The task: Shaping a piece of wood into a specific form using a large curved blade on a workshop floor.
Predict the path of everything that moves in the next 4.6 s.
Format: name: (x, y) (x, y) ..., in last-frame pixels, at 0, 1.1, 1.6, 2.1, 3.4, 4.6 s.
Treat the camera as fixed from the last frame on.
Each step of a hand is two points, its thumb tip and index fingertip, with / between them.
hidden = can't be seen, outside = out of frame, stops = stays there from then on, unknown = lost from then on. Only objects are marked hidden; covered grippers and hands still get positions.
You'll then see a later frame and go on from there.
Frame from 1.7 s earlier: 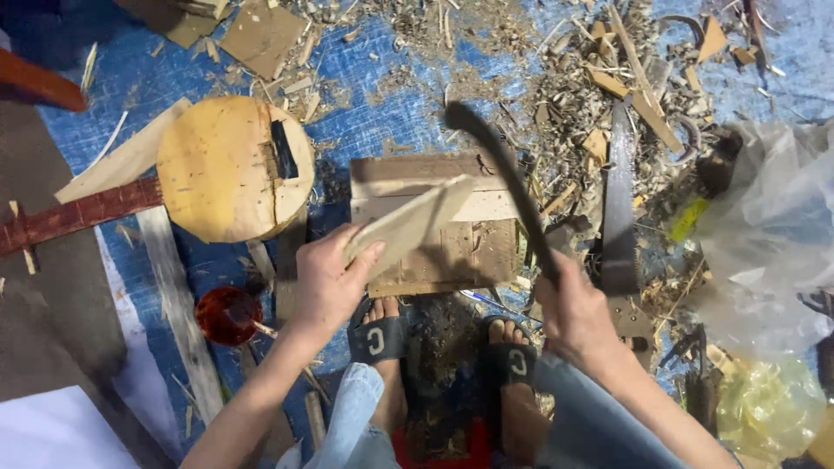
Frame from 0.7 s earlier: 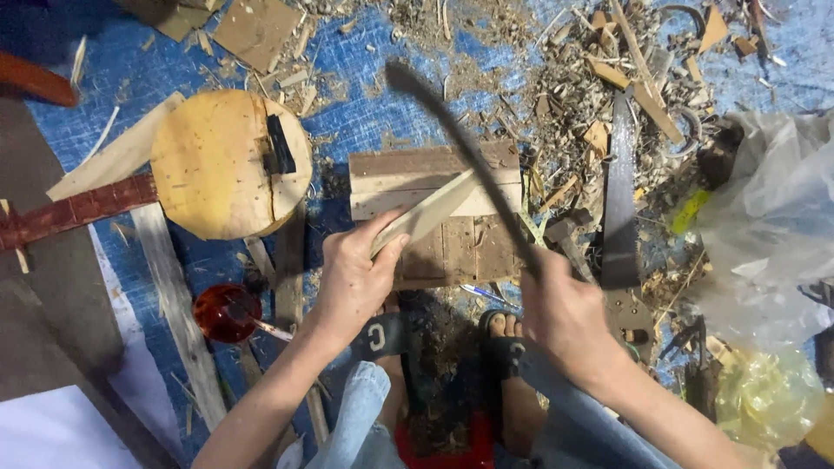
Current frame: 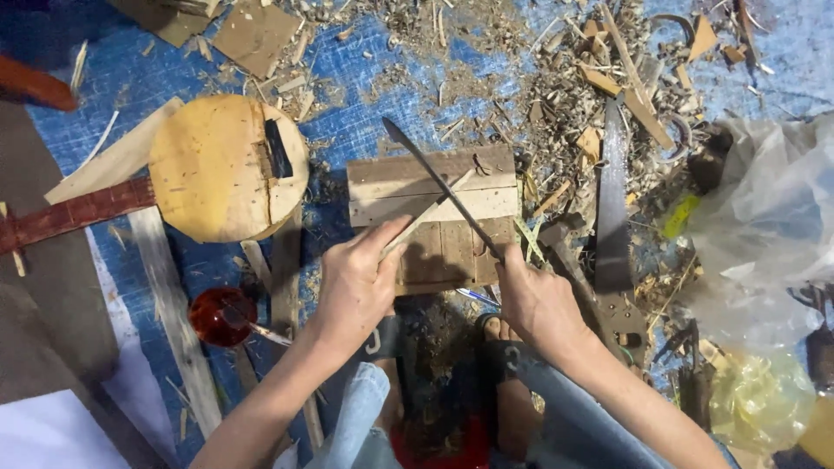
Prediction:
thin pale wooden board: (427, 212) (426, 209) (418, 218) (423, 210) (410, 263) (418, 228)
large black curved blade: (447, 190) (523, 128) (437, 178) (455, 151) (450, 201) (445, 195)
left hand: (408, 246)/(419, 216) (404, 239)/(410, 216) (401, 244)/(410, 221) (399, 243)/(406, 222) (414, 305)/(395, 243) (409, 245)/(402, 217)
right hand: (503, 273)/(505, 256) (547, 270)/(551, 280) (472, 249)/(477, 240) (527, 288)/(528, 279) (481, 268)/(487, 241) (477, 257)/(479, 248)

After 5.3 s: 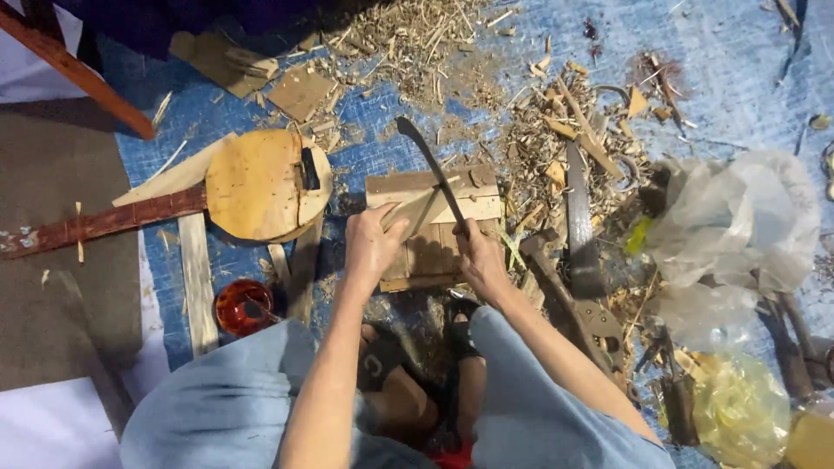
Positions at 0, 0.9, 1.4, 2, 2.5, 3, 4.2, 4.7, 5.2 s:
thin pale wooden board: (414, 212) (415, 206) (415, 202) (415, 209) (413, 206) (410, 217) (444, 255) (458, 226) (452, 216)
large black curved blade: (440, 177) (455, 145) (441, 176) (499, 114) (432, 176) (462, 172) (522, 185) (522, 173) (461, 197)
left hand: (407, 226)/(401, 211) (395, 221)/(394, 209) (403, 222)/(401, 205) (402, 224)/(402, 209) (401, 227)/(394, 212) (391, 237)/(387, 224) (419, 237)/(412, 213) (436, 226)/(431, 219) (423, 217)/(422, 204)
right hand: (455, 241)/(453, 235) (482, 235)/(491, 229) (465, 232)/(465, 229) (509, 228)/(519, 220) (464, 228)/(467, 221) (471, 247)/(477, 234) (500, 260)/(502, 251) (531, 246)/(529, 231) (486, 263)/(487, 251)

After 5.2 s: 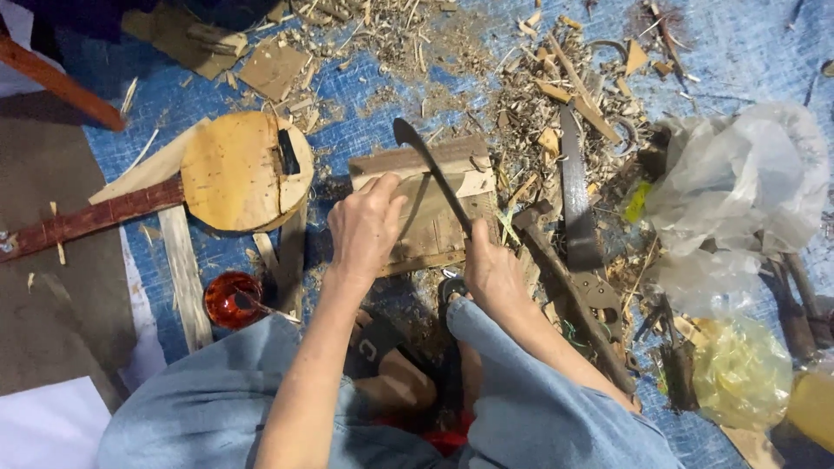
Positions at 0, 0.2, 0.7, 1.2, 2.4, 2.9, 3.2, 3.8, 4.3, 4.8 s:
thin pale wooden board: (430, 199) (429, 202) (421, 202) (424, 191) (439, 188) (422, 181) (427, 188) (425, 181) (430, 174) (425, 182)
large black curved blade: (440, 180) (442, 171) (438, 178) (434, 172) (444, 172) (406, 192) (537, 103) (537, 101) (419, 166) (431, 117)
left hand: (400, 201)/(399, 189) (400, 200)/(397, 190) (401, 202)/(396, 194) (402, 205)/(400, 197) (410, 211)/(411, 200) (384, 225)/(380, 209) (393, 223)/(389, 210) (394, 217)/(393, 206) stops
right hand: (468, 246)/(469, 234) (471, 239)/(474, 231) (452, 242)/(459, 231) (459, 242)/(467, 229) (469, 245)/(474, 237) (444, 247)/(443, 235) (525, 221)/(507, 223) (478, 233)/(486, 218) (447, 235)/(453, 227) (478, 225)/(474, 208)

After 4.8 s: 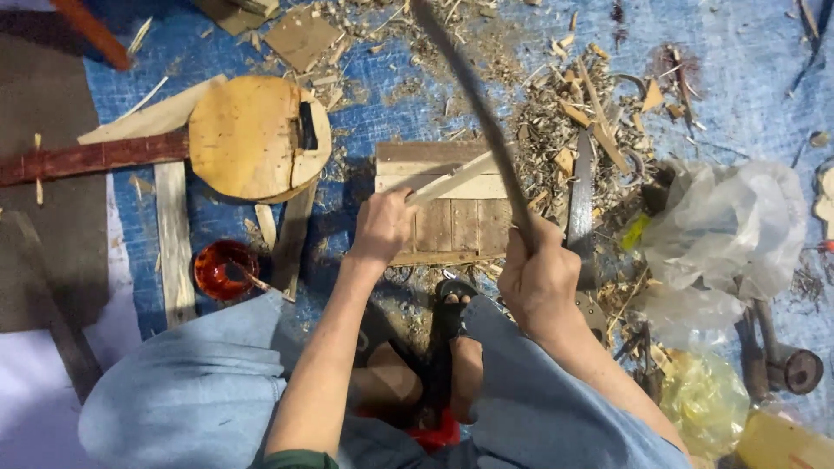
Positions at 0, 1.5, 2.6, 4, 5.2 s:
thin pale wooden board: (453, 179) (456, 185) (465, 174) (469, 167) (478, 175)
large black curved blade: (485, 115) (557, 108) (568, 114) (467, 157) (459, 173)
left hand: (422, 206)/(416, 196) (423, 202)/(421, 191) (429, 207)/(423, 187) (427, 199)/(425, 186) (437, 203)/(431, 190)
right hand: (512, 228)/(512, 211) (528, 230)/(533, 214) (524, 232)/(525, 218) (511, 234)/(507, 222) (508, 240)/(505, 223)

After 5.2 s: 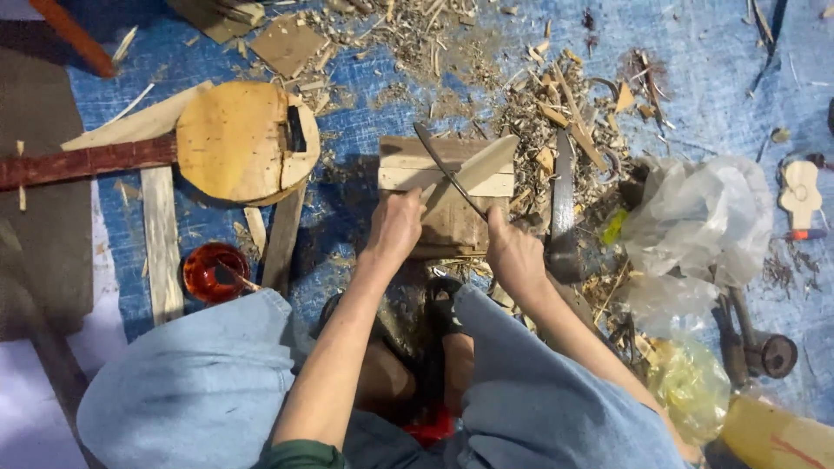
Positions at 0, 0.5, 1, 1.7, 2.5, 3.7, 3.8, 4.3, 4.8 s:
thin pale wooden board: (467, 175) (473, 171) (468, 178) (476, 178) (458, 223) (436, 186) stops
large black curved blade: (448, 173) (538, 107) (546, 119) (467, 175) (564, 188) (543, 231) (541, 230) (531, 229) (534, 232)
left hand: (428, 204)/(422, 191) (427, 204)/(425, 189) (426, 206)/(424, 198) (431, 214)/(433, 202) (456, 235)/(456, 227) (376, 192)/(371, 180) (376, 194)/(371, 181) (378, 198)/(374, 187) (378, 195)/(376, 189)
right hand: (498, 237)/(494, 220) (516, 222)/(522, 210) (515, 230)/(519, 212) (476, 240)/(483, 235) (530, 243)/(525, 239) (522, 278)/(510, 284) (521, 277)/(511, 283) (514, 268)/(507, 280) (514, 275)/(508, 285)

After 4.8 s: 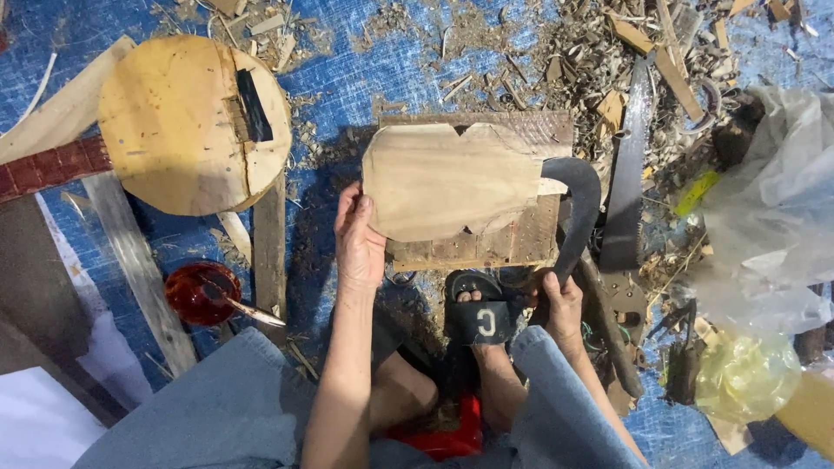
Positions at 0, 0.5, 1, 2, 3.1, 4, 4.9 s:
thin pale wooden board: (453, 181) (452, 215) (451, 138) (452, 140) (471, 148) outside outside
large black curved blade: (584, 215) (581, 216) (580, 212) (582, 213) (581, 169) hidden hidden
left hand: (365, 198)/(364, 182) (382, 202)/(379, 194) (404, 213)/(396, 201) (418, 215)/(404, 199) (405, 235)/(396, 220) (366, 462)/(346, 382) outside
right hand: (548, 273)/(539, 281) (547, 273)/(537, 278) (547, 272)/(539, 279) (544, 273)/(537, 280) (546, 231)/(556, 225) outside outside

